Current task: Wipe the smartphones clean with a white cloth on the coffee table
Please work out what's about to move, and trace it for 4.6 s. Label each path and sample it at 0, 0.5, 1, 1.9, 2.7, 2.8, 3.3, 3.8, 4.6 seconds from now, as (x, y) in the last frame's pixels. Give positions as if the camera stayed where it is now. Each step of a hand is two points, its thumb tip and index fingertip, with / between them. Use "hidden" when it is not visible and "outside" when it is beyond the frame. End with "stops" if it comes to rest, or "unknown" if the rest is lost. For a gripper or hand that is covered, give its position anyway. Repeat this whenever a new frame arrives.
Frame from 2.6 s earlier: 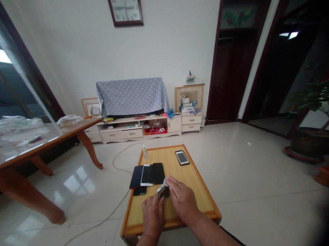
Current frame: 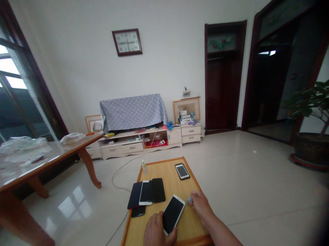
white smartphone: (173, 214) (175, 215) (177, 211) (177, 207) (177, 207) (177, 207) (171, 214) (170, 212) (169, 211)
small white cloth: (190, 200) (190, 199) (187, 202) (180, 208) (176, 210) (179, 209) (178, 206) (173, 211) (168, 214)
left hand: (171, 227)/(163, 213) (172, 228)/(165, 214) (176, 223)/(168, 212) (177, 215)/(173, 205) (175, 213)/(177, 208) (174, 213)/(175, 207) (172, 232)/(161, 208) (166, 228)/(157, 208) (164, 228)/(158, 209)

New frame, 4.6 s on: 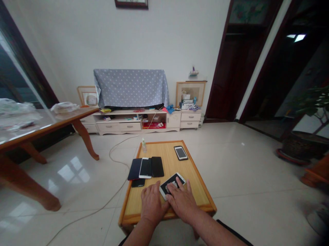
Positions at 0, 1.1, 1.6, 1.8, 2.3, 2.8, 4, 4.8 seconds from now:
small white cloth: (170, 188) (164, 185) (167, 181) (175, 175) (178, 179) (182, 181) (171, 191) (177, 180)
right hand: (168, 195)/(167, 186) (166, 191)/(161, 184) (167, 191)/(163, 182) (173, 184)/(170, 177) (179, 187)/(174, 180) (184, 189)/(180, 181) (171, 202)/(167, 194) (175, 185)/(174, 181)

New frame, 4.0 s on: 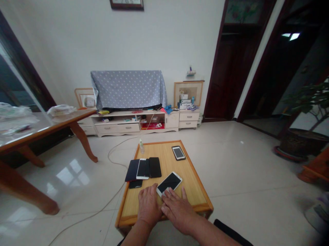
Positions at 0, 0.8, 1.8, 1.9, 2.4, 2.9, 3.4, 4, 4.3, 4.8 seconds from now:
small white cloth: (167, 191) (173, 180) (168, 180) (161, 188) (159, 184) (168, 173) (169, 174) (163, 185) (177, 175) (180, 177)
right hand: (166, 202)/(162, 194) (171, 185)/(170, 181) (167, 187)/(164, 183) (162, 194)/(157, 189) (162, 194)/(155, 186) (168, 181)/(164, 174) (166, 182)/(164, 176) (164, 193)/(159, 185) (176, 182)/(173, 176) (180, 182)/(178, 175)

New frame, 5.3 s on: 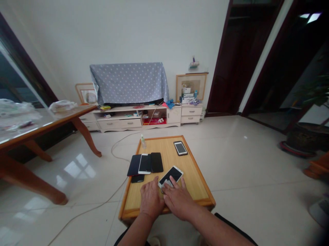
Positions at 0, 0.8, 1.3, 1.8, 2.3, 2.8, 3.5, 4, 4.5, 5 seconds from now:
small white cloth: (166, 184) (162, 182) (165, 176) (171, 168) (172, 167) (177, 169) (177, 178) (180, 179) (175, 184) (173, 184)
left hand: (161, 195)/(157, 178) (159, 193)/(156, 178) (162, 193)/(156, 178) (165, 193)/(161, 180) stops
right hand: (165, 195)/(160, 189) (160, 191)/(157, 188) (163, 183)/(161, 176) (169, 177)/(166, 171) (171, 174)/(169, 168) (176, 177)/(174, 170) (178, 188)/(173, 180) (183, 189)/(177, 179) (180, 196)/(172, 186) (174, 192)/(169, 189)

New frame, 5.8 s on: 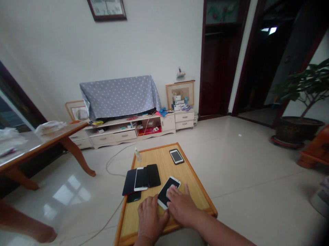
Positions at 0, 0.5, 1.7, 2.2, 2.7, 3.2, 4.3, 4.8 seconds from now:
small white cloth: (171, 189) (172, 188) (172, 191) (159, 197) (165, 188) (170, 190) (160, 202) (158, 198)
right hand: (170, 201)/(166, 192) (171, 200)/(166, 193) (173, 197)/(169, 193) (162, 208)/(158, 201) (171, 198)/(165, 194) (173, 188)/(172, 190) (166, 207)/(163, 207) (163, 199)/(158, 194)

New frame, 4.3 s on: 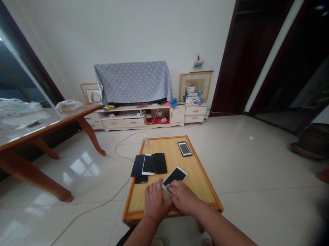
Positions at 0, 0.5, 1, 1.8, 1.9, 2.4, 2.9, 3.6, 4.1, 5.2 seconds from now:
white smartphone: (174, 180) (176, 177) (172, 182) (175, 182) (175, 181) (175, 183) (176, 181) (175, 180) (176, 178) (179, 175)
small white cloth: (168, 188) (166, 184) (172, 173) (175, 185) (178, 182) (182, 180) (180, 182) (166, 189) (168, 180) (187, 187)
left hand: (170, 196)/(163, 180) (169, 196)/(164, 182) (169, 197)/(164, 182) (170, 197)/(164, 183) (170, 197)/(164, 182) (170, 198)/(164, 183) (171, 197)/(164, 182) (167, 196)/(163, 181) (170, 196)/(165, 183) (180, 186)/(168, 179)
right hand: (174, 193)/(171, 193) (171, 186)/(166, 181) (174, 181)/(170, 175) (180, 188)/(176, 188) (181, 186)/(177, 186) (184, 185)/(179, 183) (182, 188)/(178, 189) (171, 195)/(169, 195) (172, 184)/(170, 183) (186, 179)/(188, 183)

